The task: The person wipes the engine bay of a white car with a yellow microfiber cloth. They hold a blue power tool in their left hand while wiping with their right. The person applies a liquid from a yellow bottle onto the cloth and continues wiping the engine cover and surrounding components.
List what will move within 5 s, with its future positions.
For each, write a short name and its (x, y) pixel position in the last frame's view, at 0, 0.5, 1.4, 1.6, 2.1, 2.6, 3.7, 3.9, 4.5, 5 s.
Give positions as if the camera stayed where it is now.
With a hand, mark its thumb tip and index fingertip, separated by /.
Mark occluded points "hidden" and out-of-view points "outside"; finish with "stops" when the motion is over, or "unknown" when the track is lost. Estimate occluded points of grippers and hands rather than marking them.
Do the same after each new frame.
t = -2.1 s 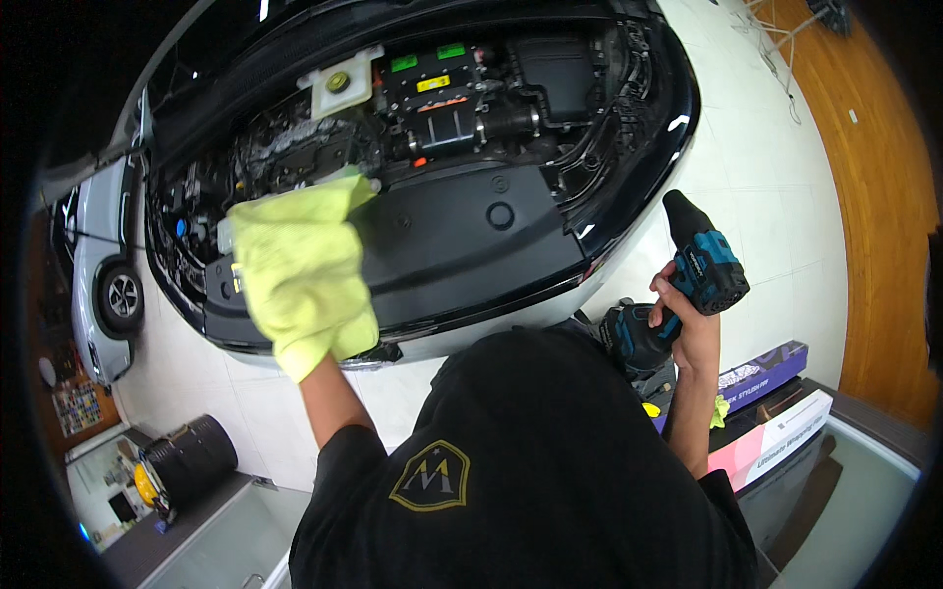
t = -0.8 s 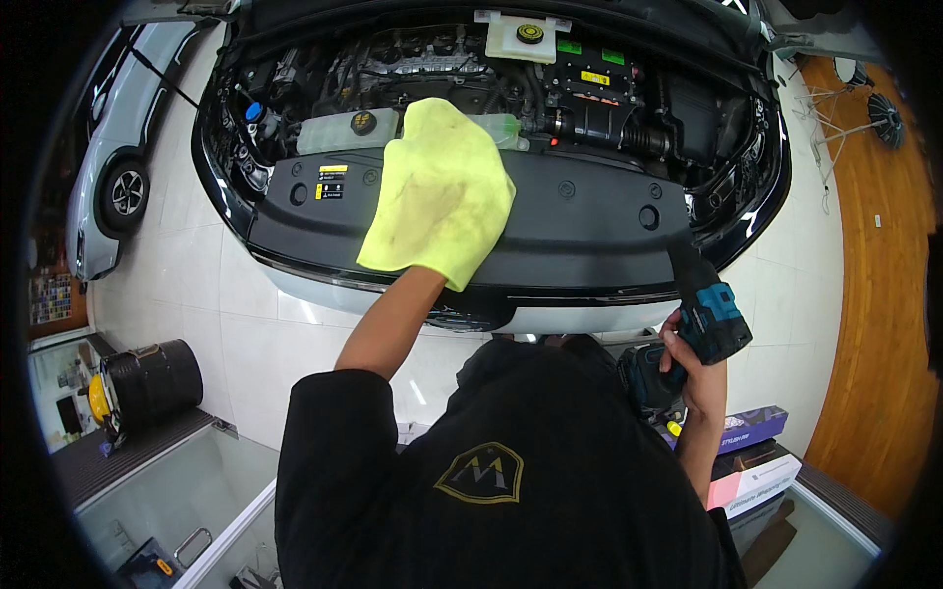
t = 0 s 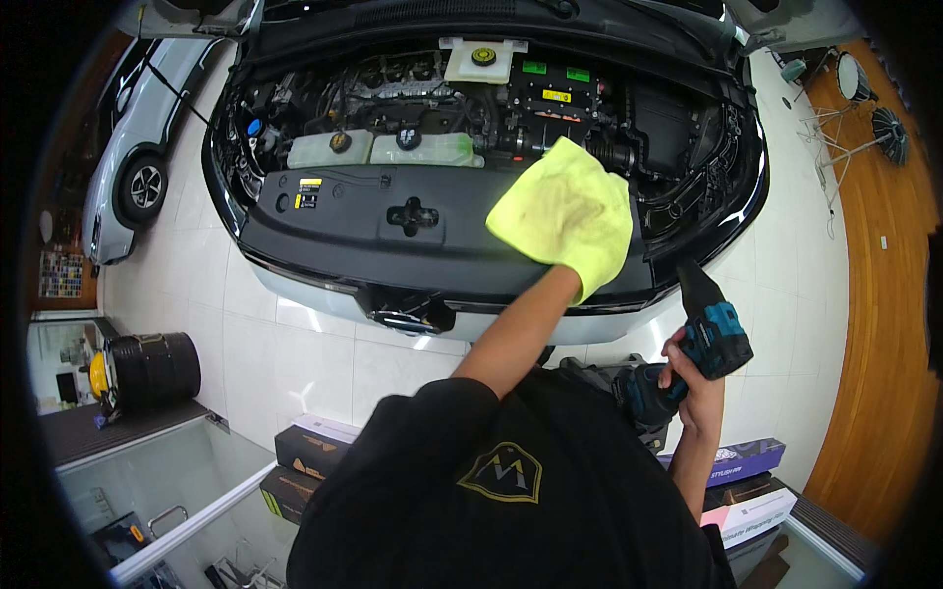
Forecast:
yellow microfiber cloth: (567, 216) (486, 205) (613, 246) (583, 270) (527, 264) (617, 260) (476, 246) (487, 254) (393, 223) (444, 286)
blue and black cordless blower: (707, 337) (718, 357) (719, 347) (722, 344) (714, 345) (716, 385) (583, 392) (585, 399) (590, 449) (636, 527)
left hand: (613, 231)/(604, 204) (536, 216)/(528, 193) (624, 300)/(637, 273) (559, 314)/(569, 285) (501, 289)/(515, 268) (582, 289)/(581, 261) (462, 267)/(473, 254) (452, 264)/(467, 250) (351, 241)/(357, 214) (423, 304)/(420, 306)
right hand: (670, 352)/(680, 336) (689, 372)/(699, 354) (692, 359)/(698, 346) (694, 355)/(700, 342) (691, 358)/(698, 341) (689, 382)/(693, 372) (506, 383)/(525, 371) (499, 386)/(519, 374) (566, 440)/(573, 445) (640, 518)/(636, 522)

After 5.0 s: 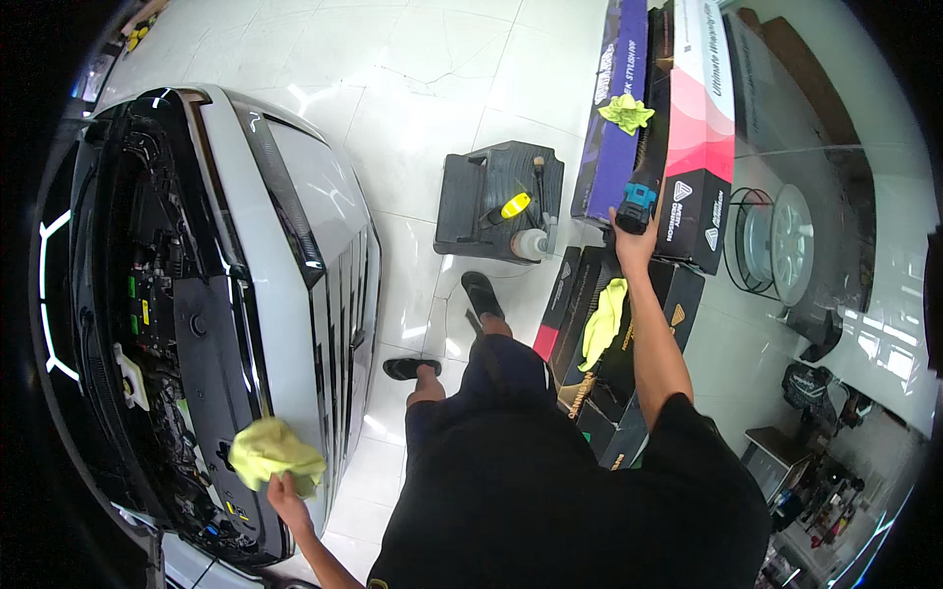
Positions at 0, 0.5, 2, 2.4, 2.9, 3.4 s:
yellow microfiber cloth: (276, 454) (413, 397) (350, 529) (373, 545) (318, 560) (365, 474)
blue and black cordless blower: (637, 206) (534, 136) (532, 151) stops
left hand: (287, 474)/(294, 473) (373, 443)/(381, 443) (375, 533)/(316, 526) (331, 550)/(329, 535) (247, 557)/(243, 524) (296, 502)/(301, 482)
right hand: (611, 211)/(620, 214) (513, 146)/(520, 142) (357, 532)/(329, 512) (390, 532)/(368, 510) outside/(368, 563) (437, 391)/(426, 377)

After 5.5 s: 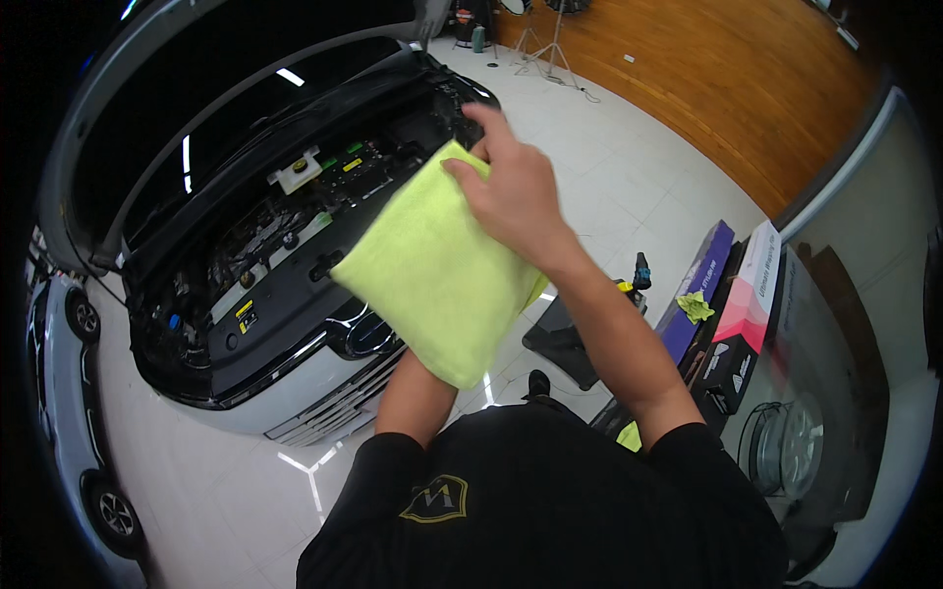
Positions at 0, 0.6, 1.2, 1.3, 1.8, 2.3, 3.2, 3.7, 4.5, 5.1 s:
yellow microfiber cloth: (438, 269) (546, 331) (692, 349) (710, 358) (716, 438) (717, 325) (683, 210) (693, 207) (725, 221) (727, 213)
black spray bottle with yellow nozzle: (623, 289) (623, 289) (623, 289) (623, 289) (623, 292) (639, 245) (695, 200) (691, 232) (692, 210) (669, 248)
left hand: (425, 187)/(443, 178) (489, 283)/(491, 282) (672, 377)/(671, 362) (637, 395)/(636, 388) (615, 310)/(608, 295) (644, 273)/(623, 248) (709, 231)/(691, 224) (705, 255)/(687, 256) (715, 206)/(697, 206) (696, 235)/(683, 240)
right hand: (458, 164)/(473, 112) (563, 313)/(552, 315) (700, 339)/(699, 338) (720, 356)/(717, 356) (731, 431)/(732, 431) (740, 317)/(739, 315) (695, 202)/(689, 199) (712, 186)/(699, 186) (740, 205)/(725, 187) (748, 196)/(736, 174)

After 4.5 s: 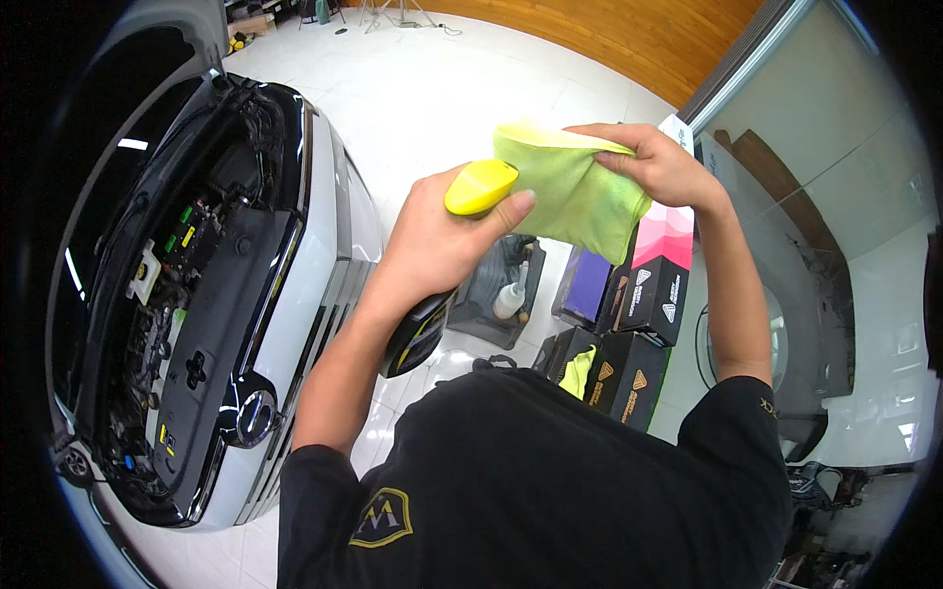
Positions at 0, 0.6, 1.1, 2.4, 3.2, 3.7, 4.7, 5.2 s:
yellow microfiber cloth: (575, 188) (577, 175) (586, 173) (593, 188) (644, 269) (706, 406) (537, 251) (420, 303)
black spray bottle with yellow nozzle: (446, 265) (464, 287) (561, 268) (470, 270) (450, 237) (486, 266) (494, 263) (494, 263)
left hand: (530, 197)/(509, 194) (530, 223)/(517, 228) (603, 265)/(577, 260) (545, 187)/(533, 194) (467, 241)/(460, 237) (494, 272)/(484, 265) (515, 242)/(516, 193) (404, 334)/(417, 254)
right hand: (596, 157)/(567, 133) (608, 140)/(584, 107) (606, 136)/(588, 108) (609, 145)/(583, 115) (663, 251)/(658, 230) (717, 388)/(719, 392) (568, 277)/(564, 246) (473, 292)/(454, 278)

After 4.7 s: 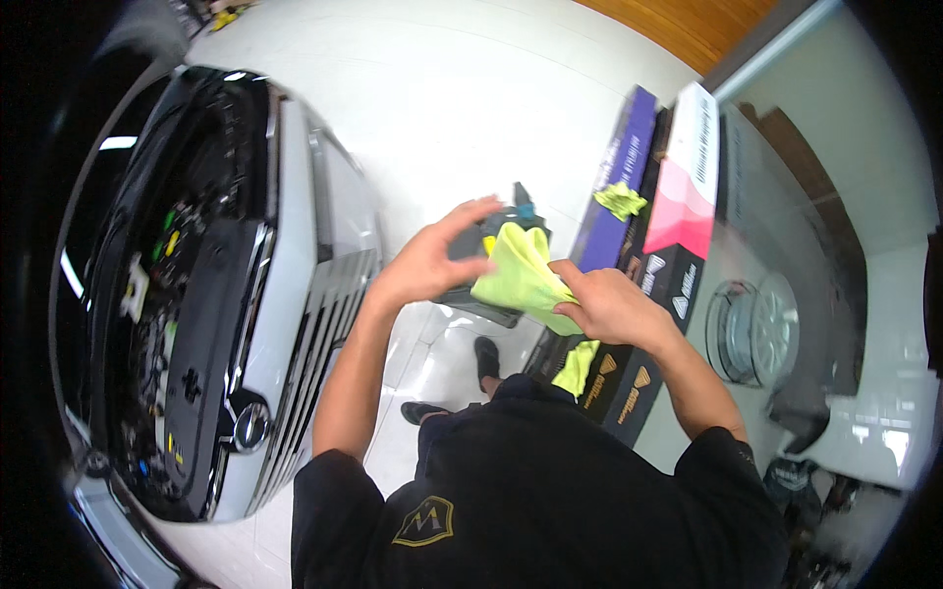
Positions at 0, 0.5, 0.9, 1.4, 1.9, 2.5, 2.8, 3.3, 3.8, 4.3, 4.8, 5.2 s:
yellow microfiber cloth: (526, 277) (385, 356) (346, 390) (315, 433) (267, 409) (316, 432) (320, 446) (280, 445) (242, 436) (227, 239) (218, 366) (239, 247)
left hand: (496, 273)/(500, 208) (374, 382)/(376, 304) (330, 415)/(328, 391) (277, 396)/(292, 396) (268, 403)/(284, 394) (266, 410)/(288, 407) (270, 393)/(287, 392) (254, 417)/(270, 415) (186, 396)/(206, 408) (229, 477)/(239, 463) (232, 503)/(240, 490) (221, 518)/(228, 507)
right hand: (561, 309)/(558, 270) (442, 345)/(419, 334) (383, 339)/(373, 321) (285, 388)/(267, 360) (266, 395)/(251, 375) (258, 373)/(243, 348) (275, 418)/(245, 408) (303, 452)/(248, 374) (284, 433)/(272, 411) (223, 233)/(224, 216) (233, 384)/(221, 374) (253, 279)/(243, 266)

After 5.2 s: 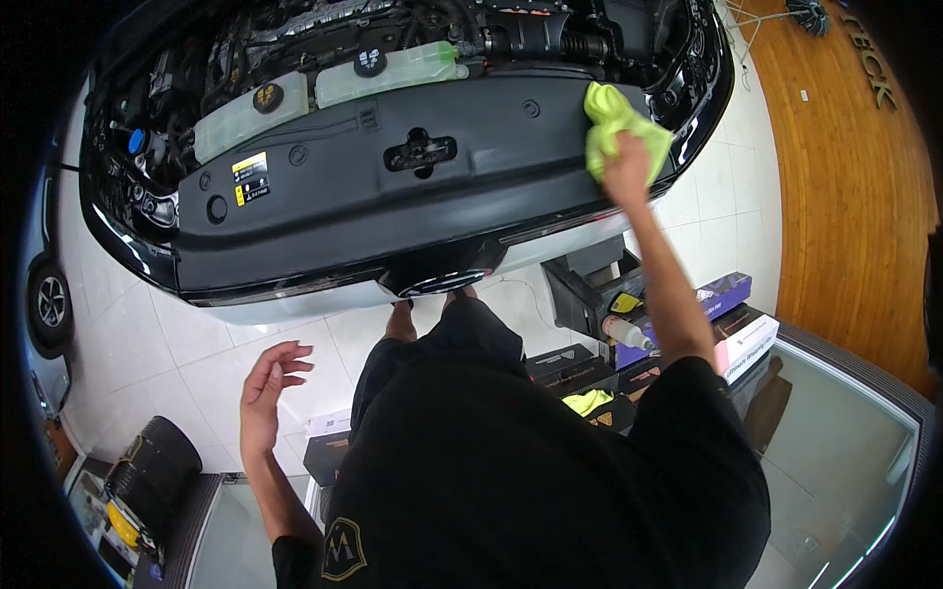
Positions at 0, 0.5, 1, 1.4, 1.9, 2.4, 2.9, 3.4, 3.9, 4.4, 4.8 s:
yellow microfiber cloth: (623, 134) (654, 130) (630, 120) (633, 102) (643, 101) (642, 124) (576, 100) (563, 107) (559, 133) (516, 165) (232, 221)
left hand: (282, 360)/(300, 343) (353, 287)/(373, 267) (384, 284)/(400, 270) (376, 290)/(393, 274) (377, 299)/(393, 281) (326, 324)/(341, 301) (251, 317)/(273, 293) (184, 341)/(199, 318) (169, 352)/(182, 326) (156, 327)/(172, 297) (170, 320)/(191, 286)
right hand: (593, 162)/(597, 140) (632, 151)/(633, 133) (603, 151)/(606, 132) (620, 112)/(629, 99) (595, 102)/(602, 91) (610, 137)/(610, 123) (531, 108)/(542, 91) (508, 123)/(522, 98) (534, 181)/(533, 154) (522, 230)/(502, 205) (234, 281)/(220, 268)

